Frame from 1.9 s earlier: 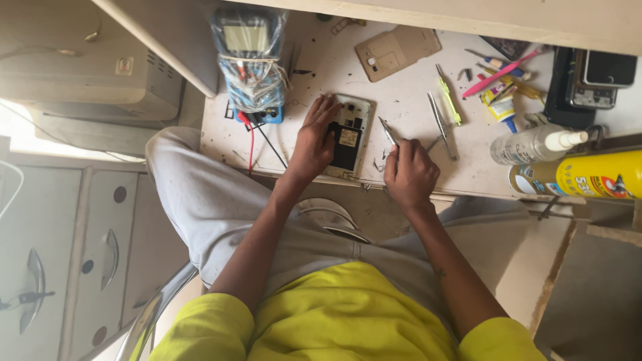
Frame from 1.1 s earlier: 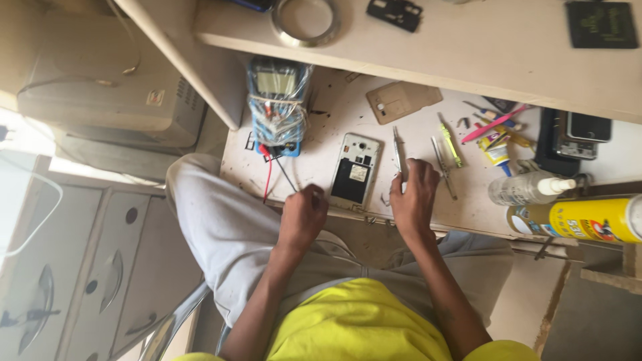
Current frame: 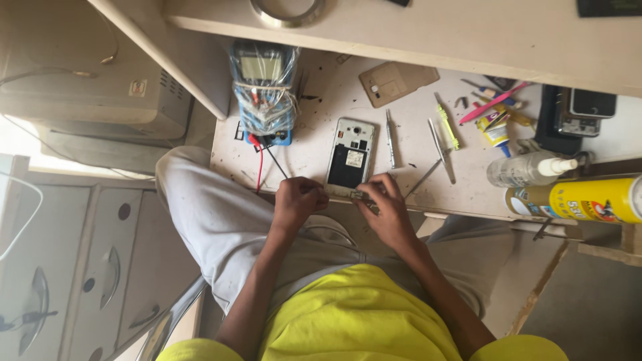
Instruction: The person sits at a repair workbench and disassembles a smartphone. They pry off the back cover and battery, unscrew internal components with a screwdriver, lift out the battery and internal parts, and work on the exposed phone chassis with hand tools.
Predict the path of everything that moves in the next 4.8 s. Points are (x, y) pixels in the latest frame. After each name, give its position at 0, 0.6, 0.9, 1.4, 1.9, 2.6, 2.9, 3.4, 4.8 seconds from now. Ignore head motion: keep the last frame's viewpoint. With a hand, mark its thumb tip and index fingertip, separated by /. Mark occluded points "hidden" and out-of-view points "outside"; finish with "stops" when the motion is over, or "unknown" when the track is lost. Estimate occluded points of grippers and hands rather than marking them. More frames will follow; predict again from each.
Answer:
smartphone with back cover removed: (351, 157) (355, 162) (360, 162) (364, 158) (366, 159) (405, 163) (384, 154) (401, 143) (389, 168)
left hand: (321, 187)/(323, 189) (338, 189)/(335, 187) (337, 187)/(338, 184) (364, 184)/(375, 190) (366, 182)/(363, 191) (382, 190)/(384, 189) (340, 166)/(350, 168) (342, 162)/(350, 163) (371, 151)/(367, 143)
right hand: (356, 202)/(359, 188) (363, 211)/(366, 197) (375, 191)/(384, 172) (350, 184)/(367, 152) (352, 176)/(365, 145) (402, 186)/(412, 156) (397, 184)/(390, 144) (409, 167)/(404, 143) (399, 194)/(394, 161)

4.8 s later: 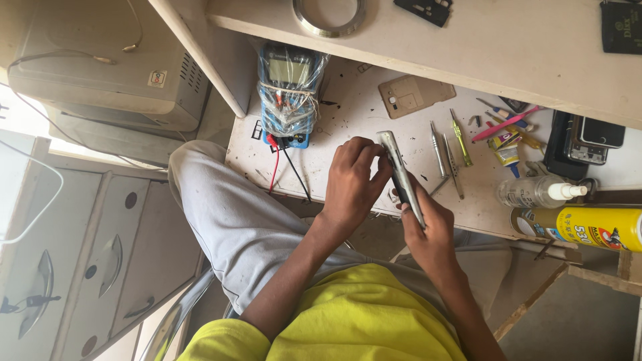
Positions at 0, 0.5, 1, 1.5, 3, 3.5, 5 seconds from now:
smartphone with back cover removed: (401, 178) (400, 178) (403, 178) (408, 176) (403, 179) (392, 181) (359, 180)
left hand: (384, 161)/(381, 152) (387, 163)/(381, 146) (388, 161)/(388, 128) (395, 155)/(397, 124) (390, 161)/(391, 134) (368, 150)/(371, 143) (344, 146)/(342, 148)
right hand: (407, 205)/(405, 172) (405, 205)/(403, 174) (406, 203)/(406, 175) (411, 202)/(411, 173) (401, 207)/(404, 179) (402, 204)/(394, 183) (440, 144)/(452, 131)

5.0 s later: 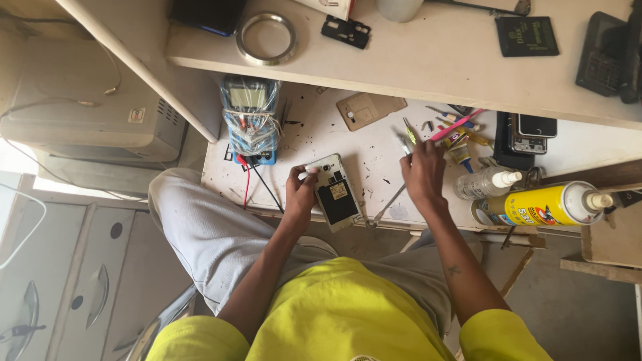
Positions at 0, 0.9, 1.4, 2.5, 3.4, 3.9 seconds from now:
smartphone with back cover removed: (334, 192) (336, 195) (335, 196) (333, 195) (338, 202) (338, 206)
silver precision screwdriver: (403, 146) (347, 185) (345, 184) (345, 185) (346, 176) (343, 169)
left hand: (316, 161)/(316, 163) (333, 177)/(326, 167) (332, 177)/(325, 167) (332, 176)/(324, 166) (337, 180)/(332, 170) (337, 180)/(333, 170)
right hand: (405, 151)/(413, 138) (354, 196)/(352, 183) (350, 198)/(347, 183) (347, 199)/(346, 183) (345, 179)/(351, 182) (338, 171)/(352, 168)

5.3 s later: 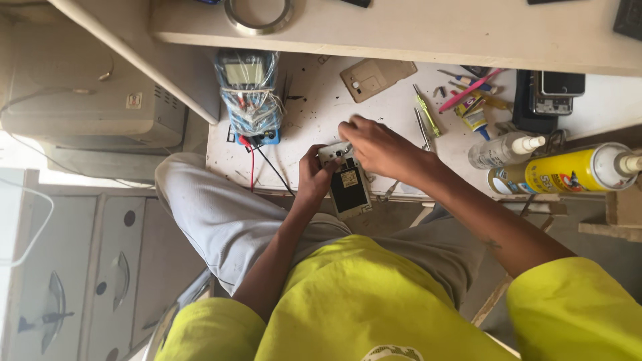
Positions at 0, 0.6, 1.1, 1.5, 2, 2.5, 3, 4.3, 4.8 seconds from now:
right hand: (353, 148)/(344, 136) (346, 148)/(355, 141) (344, 142)/(350, 136) (345, 144)/(354, 142) (347, 147)/(355, 149) (347, 153)/(352, 146) (341, 146)/(347, 143) (337, 148)/(344, 146) (342, 152)/(333, 143)

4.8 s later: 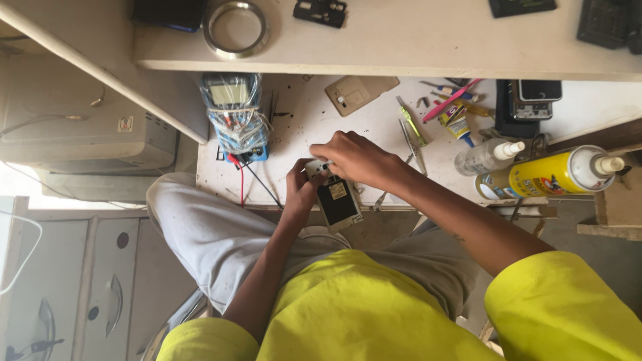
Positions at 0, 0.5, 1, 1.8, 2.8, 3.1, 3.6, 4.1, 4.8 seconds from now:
smartphone with back cover removed: (334, 195) (333, 194) (333, 194) (332, 140) (288, 152) (293, 165) (300, 158) (308, 160) (312, 168)
silver precision screwdriver: (329, 162) (329, 164) (330, 164) (371, 179) (338, 157) (324, 142) (333, 139) (335, 167) (349, 159)
left hand: (328, 168)/(324, 159) (326, 169)/(323, 161) (327, 169)/(324, 159) (337, 142)/(329, 113) (285, 109)/(292, 104) (268, 122)/(290, 118) (282, 112)/(300, 107) (296, 132)/(311, 122) (310, 143)/(314, 143)
right hand: (332, 165)/(323, 157) (334, 164)/(319, 157) (338, 166)/(323, 153) (368, 180)/(378, 177) (338, 169)/(334, 154) (326, 160)/(325, 145) (334, 162)/(334, 150) (333, 173)/(336, 167) (351, 174)/(349, 150)

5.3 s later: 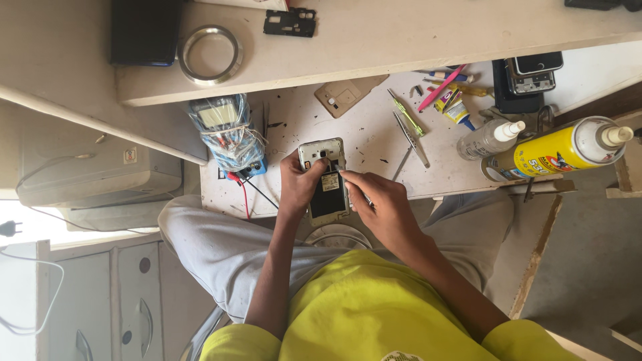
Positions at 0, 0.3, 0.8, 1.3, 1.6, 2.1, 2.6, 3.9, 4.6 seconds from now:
smartphone with back cover removed: (325, 182) (326, 183) (328, 183) (329, 188) (332, 189) (333, 194) (333, 197) (340, 189) (338, 193)
silver precision screwdriver: (355, 187) (358, 189) (356, 183) (356, 177) (355, 178) (355, 175) (356, 175) (361, 169) (361, 171)
left hand: (325, 159)/(328, 156) (326, 162)/(329, 156) (327, 162)/(329, 156) (332, 169)/(334, 157) (330, 171)/(332, 158) (326, 175)/(333, 166) (328, 178)/(334, 172) (339, 170)/(339, 162) (339, 176)/(339, 166)
right hand: (348, 188)/(343, 172) (349, 188)/(344, 173) (351, 187)/(345, 171) (355, 181)/(350, 173) (356, 181)/(350, 172) (353, 176)/(366, 193) (351, 174)/(354, 170) (362, 173)/(362, 170) (355, 171)/(370, 184)

